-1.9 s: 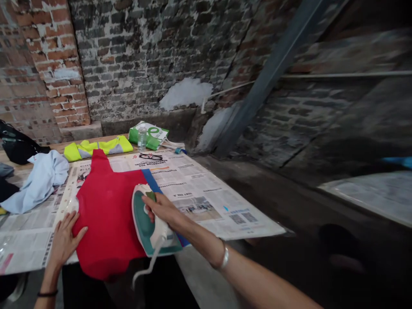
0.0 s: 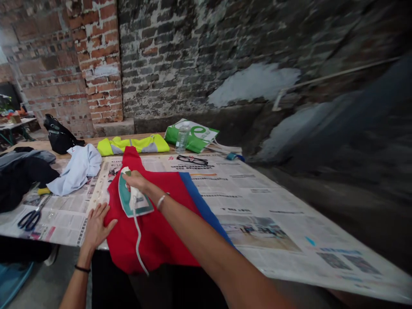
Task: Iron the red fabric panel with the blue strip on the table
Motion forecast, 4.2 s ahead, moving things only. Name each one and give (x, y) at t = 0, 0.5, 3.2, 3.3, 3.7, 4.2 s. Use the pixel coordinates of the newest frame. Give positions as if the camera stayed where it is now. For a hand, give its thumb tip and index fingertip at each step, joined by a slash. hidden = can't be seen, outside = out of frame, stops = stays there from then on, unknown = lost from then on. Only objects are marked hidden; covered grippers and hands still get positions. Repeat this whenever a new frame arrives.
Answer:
white and teal iron: (133, 194) (169, 235) hidden (189, 225) (164, 186) (181, 224)
left hand: (112, 219)/(110, 206) (109, 214)/(111, 204) (153, 249)/(136, 225) (149, 245)/(134, 222) (138, 236)/(132, 216) (138, 232)/(131, 214)
right hand: (123, 176)/(126, 184) (168, 236)/(173, 226) unknown

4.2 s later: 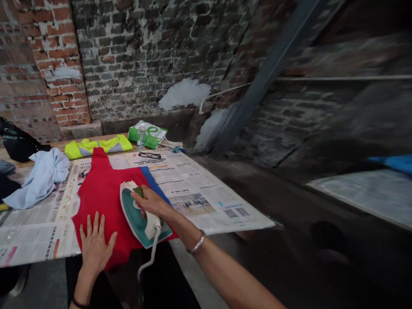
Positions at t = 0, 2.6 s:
white and teal iron: (143, 215) (94, 205)
left hand: (109, 232)/(102, 216) (98, 217)/(95, 208)
right hand: (130, 195)/(131, 195) (150, 186)/(149, 182)

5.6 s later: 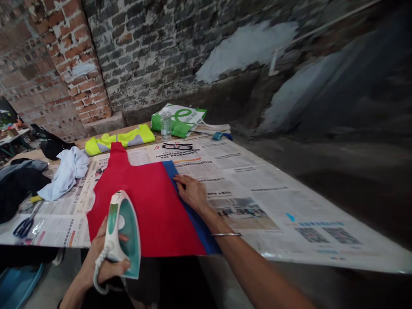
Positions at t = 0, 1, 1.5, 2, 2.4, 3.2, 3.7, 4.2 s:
white and teal iron: hidden (100, 229) (103, 225) (153, 228) (157, 198) (152, 230) (102, 201) (101, 213)
right hand: (178, 183)/(170, 180) (168, 185)/(171, 178) (168, 184)/(172, 177) (177, 180)/(171, 177) stops

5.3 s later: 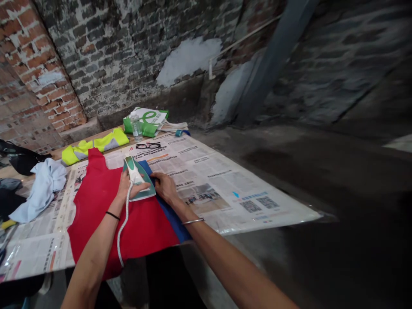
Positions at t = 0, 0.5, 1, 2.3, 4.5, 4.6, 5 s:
white and teal iron: (138, 179) (154, 221) (91, 252) (90, 215) hidden (147, 218) (120, 206)
left hand: (147, 187)/(140, 172) (172, 256)/(164, 232) (97, 275)/(94, 256) (100, 220)/(93, 208) (81, 249)/(84, 248) (81, 246)/(85, 244) (106, 220)/(100, 209)

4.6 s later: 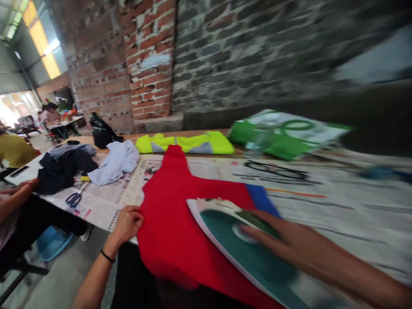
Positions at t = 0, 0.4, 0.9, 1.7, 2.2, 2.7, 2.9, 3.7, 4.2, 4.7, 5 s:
white and teal iron: (257, 251) (212, 212) (218, 181) (244, 223) (247, 206) (250, 187) (234, 197) (179, 232) (213, 236) (221, 232) (222, 232)
left hand: (142, 221)/(147, 222) (176, 215)/(170, 199) (171, 201)/(161, 183) (172, 205)/(161, 187) unknown
right hand: (242, 223)/(234, 217) (203, 195)/(197, 186) (211, 170)/(207, 165) (233, 195)/(239, 196) unknown

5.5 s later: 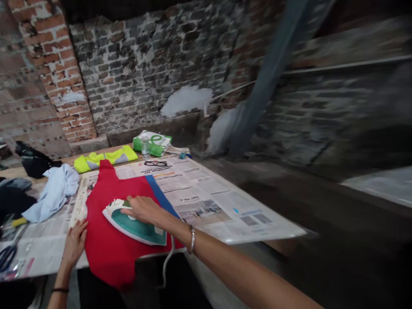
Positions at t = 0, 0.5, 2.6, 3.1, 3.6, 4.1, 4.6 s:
white and teal iron: (135, 223) (130, 220) (146, 200) (140, 194) (147, 206) (141, 193) (143, 196)
left hand: (83, 231)/(89, 223) (87, 233)/(88, 223) (130, 251)/(126, 229) stops
right hand: (121, 211)/(127, 203) (115, 210)/(122, 202) (135, 180)/(136, 189) (132, 176)/(130, 184) (135, 184)/(134, 192) (132, 175)/(130, 183) (133, 176)/(130, 185)

